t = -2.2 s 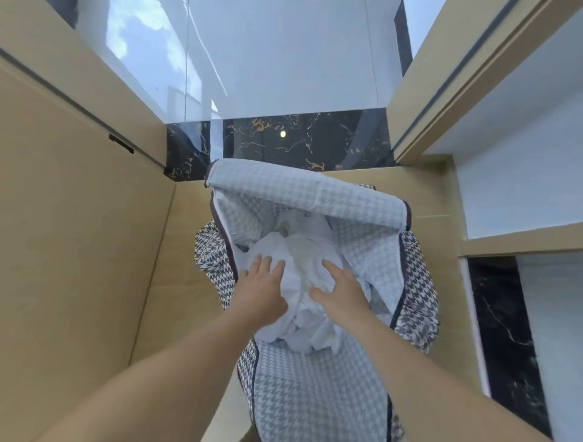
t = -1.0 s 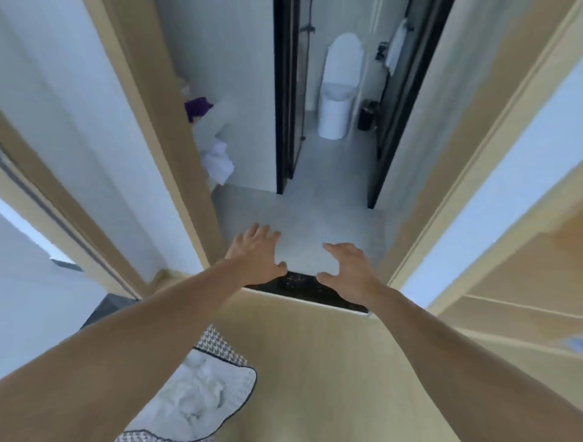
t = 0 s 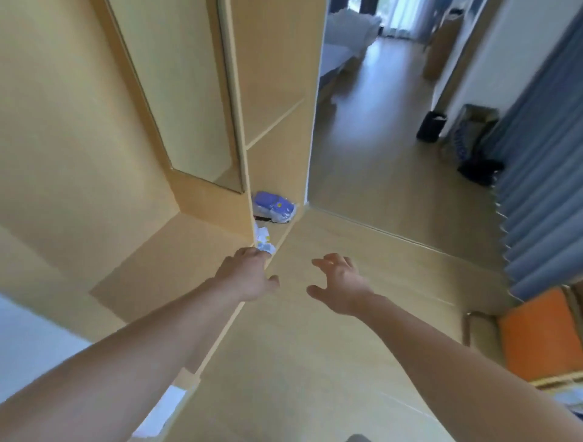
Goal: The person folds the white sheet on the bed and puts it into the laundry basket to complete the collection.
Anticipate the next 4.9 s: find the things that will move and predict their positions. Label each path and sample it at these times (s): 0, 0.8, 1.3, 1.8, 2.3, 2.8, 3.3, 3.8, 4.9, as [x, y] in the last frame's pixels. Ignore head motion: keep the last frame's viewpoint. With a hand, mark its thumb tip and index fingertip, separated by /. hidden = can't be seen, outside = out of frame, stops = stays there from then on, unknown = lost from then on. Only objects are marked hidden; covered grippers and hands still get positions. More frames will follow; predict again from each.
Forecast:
left hand: [278, 277]/[266, 261] [387, 139]/[381, 130] [400, 98]/[396, 92] [416, 73]/[412, 68] [409, 54]/[406, 51] [411, 48]/[408, 44] [407, 49]/[403, 48] [411, 37]/[408, 36] [415, 25]/[412, 24]
right hand: [308, 287]/[313, 259] [409, 141]/[415, 135] [411, 100]/[418, 97] [432, 73]/[436, 70] [421, 55]/[425, 53] [418, 50]/[420, 49] [414, 49]/[415, 50] [415, 38]/[416, 39] [419, 25]/[420, 25]

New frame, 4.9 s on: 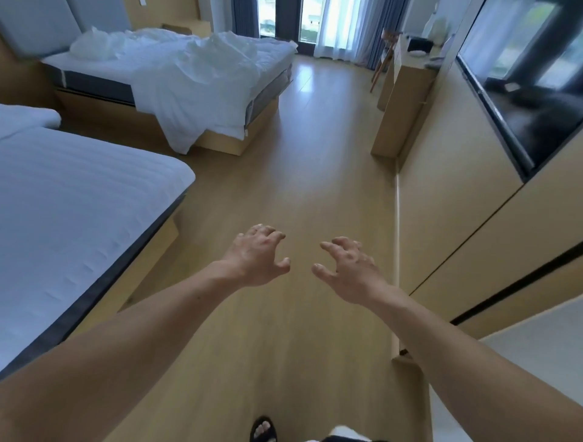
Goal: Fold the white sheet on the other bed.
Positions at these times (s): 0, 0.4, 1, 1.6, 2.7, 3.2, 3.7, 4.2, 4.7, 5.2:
crumpled white sheet: [199, 87] [199, 87] [199, 87] [199, 87] [199, 87] [199, 87] [199, 87] [209, 74] [204, 53] [206, 52]
left hand: [290, 259]/[282, 232] [298, 177]/[290, 163] [256, 110]/[248, 103] [229, 74]/[221, 69] [177, 48]/[172, 46] [174, 53]/[169, 52] [171, 69]/[165, 67] [174, 77]/[158, 76] [176, 37]/[177, 38] [171, 47]/[169, 50]
right hand: [313, 264]/[322, 241] [314, 181]/[319, 170] [269, 110]/[270, 104] [239, 74]/[239, 71] [186, 51]/[188, 49] [186, 59]/[191, 55] [179, 78]/[189, 70] [188, 79]/[189, 81] [184, 50]/[187, 51] [185, 45]/[181, 42]

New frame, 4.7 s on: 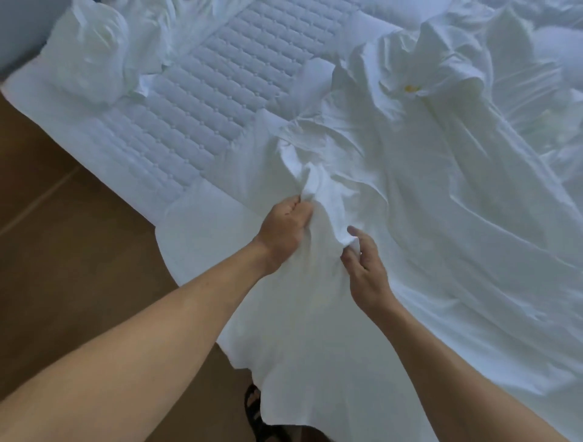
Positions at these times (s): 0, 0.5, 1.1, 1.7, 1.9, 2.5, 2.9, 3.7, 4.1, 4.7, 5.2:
crumpled white sheet: [410, 219] [420, 217] [402, 203] [406, 190] [413, 196] [400, 184] [399, 184] [402, 162] [396, 173] [392, 189] [385, 216]
left hand: [311, 206]/[316, 222] [276, 218]/[269, 222] [225, 220]/[218, 208] [317, 182]/[283, 143] [338, 209]/[333, 191] [292, 194]/[302, 220] [314, 263]/[321, 208] [373, 168]/[342, 152] [348, 190]/[360, 179] [316, 221]/[321, 190] [310, 270]/[300, 210]
right hand: [334, 247]/[343, 229] [345, 238]/[329, 219] [274, 284]/[284, 262] [425, 274]/[519, 311] [416, 294]/[480, 325] [349, 280]/[346, 280] [406, 210]/[444, 210] [293, 293]/[300, 272] [390, 145]/[417, 171] [377, 205]/[403, 196] [309, 284]/[323, 312]

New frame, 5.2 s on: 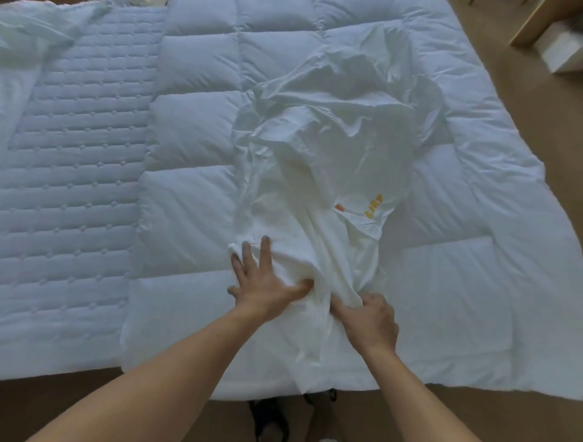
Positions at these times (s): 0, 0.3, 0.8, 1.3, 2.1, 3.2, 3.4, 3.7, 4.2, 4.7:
crumpled white sheet: [323, 191] [318, 190] [321, 181] [324, 174] [327, 165] [327, 187] [324, 199] [326, 219] [324, 211] [335, 175]
left hand: [313, 278]/[261, 237] [306, 280]/[266, 263] [310, 294]/[275, 271] [312, 257]/[300, 229] [291, 214]/[288, 219] [299, 268]/[314, 260] [262, 284]/[271, 270] [277, 300]/[284, 264] [304, 286]/[271, 258] [292, 207]/[291, 207]
right hand: [325, 290]/[346, 302] [306, 295]/[334, 270] [314, 306]/[338, 278] [316, 296]/[330, 250] [316, 183]/[329, 175] [308, 194]/[360, 149] [339, 242]/[331, 207] [337, 332]/[354, 305] [327, 295]/[357, 259] [338, 230]/[354, 214]

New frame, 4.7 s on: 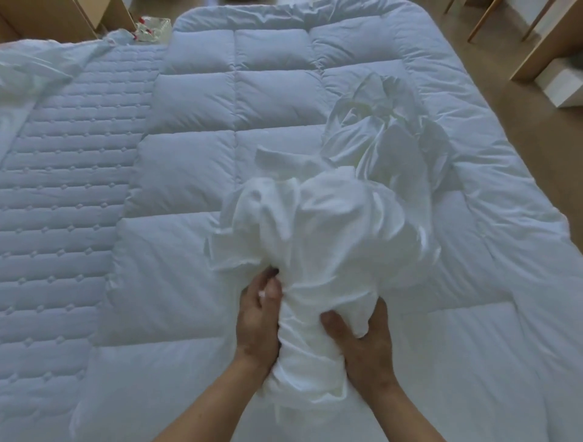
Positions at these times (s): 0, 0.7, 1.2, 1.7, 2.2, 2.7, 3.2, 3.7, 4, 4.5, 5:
crumpled white sheet: [328, 242] [332, 225] [337, 218] [346, 190] [320, 332] [318, 322] [341, 296] [359, 277] [363, 278] [349, 276] [359, 313]
left hand: [276, 281]/[278, 272] [317, 271]/[307, 273] [319, 202]/[279, 160] [292, 144]/[291, 139] [231, 362]/[211, 394] [303, 348]/[294, 298] [302, 297]/[297, 281] [323, 293]/[298, 250] [354, 286]/[349, 257] [350, 296]/[333, 260] [275, 291]/[274, 266]
right hand: [327, 323]/[351, 286] [335, 258]/[348, 243] [346, 198]/[404, 171] [378, 157]/[390, 134] [385, 373]/[383, 413] [343, 361]/[361, 308] [340, 332]/[376, 297] [338, 336]/[381, 303] [369, 307]/[384, 282] [361, 231]/[373, 212] [371, 309]/[365, 324]

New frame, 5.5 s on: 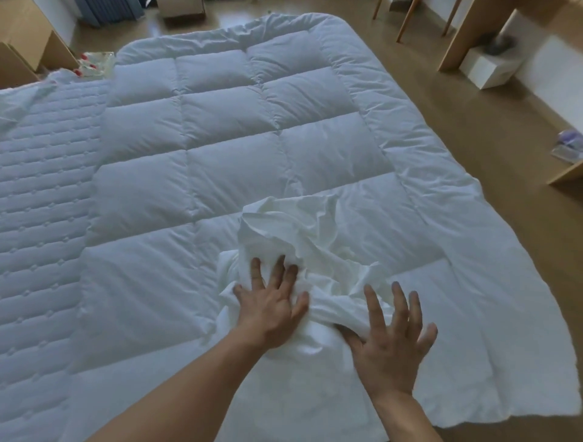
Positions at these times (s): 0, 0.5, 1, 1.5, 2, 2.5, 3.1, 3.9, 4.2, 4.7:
crumpled white sheet: [305, 296] [302, 281] [320, 267] [292, 272] [304, 263] [303, 266] [310, 291] [309, 314] [310, 315] [310, 308]
left hand: [304, 291]/[292, 261] [303, 269]/[275, 243] [309, 244]/[309, 251] [233, 244]/[233, 252] [327, 314]/[277, 261] [322, 310]/[272, 273] [303, 285]/[249, 292] [300, 290]/[237, 305] [288, 308]/[227, 329] [294, 298]/[271, 288]
right hand: [340, 324]/[368, 291] [314, 285]/[356, 260] [330, 262]/[341, 225] [257, 256]/[285, 222] [290, 252]/[291, 217] [274, 255]/[257, 219] [298, 263]/[313, 238] [306, 316]/[339, 259] [309, 313]/[340, 258] [314, 308]/[332, 261]

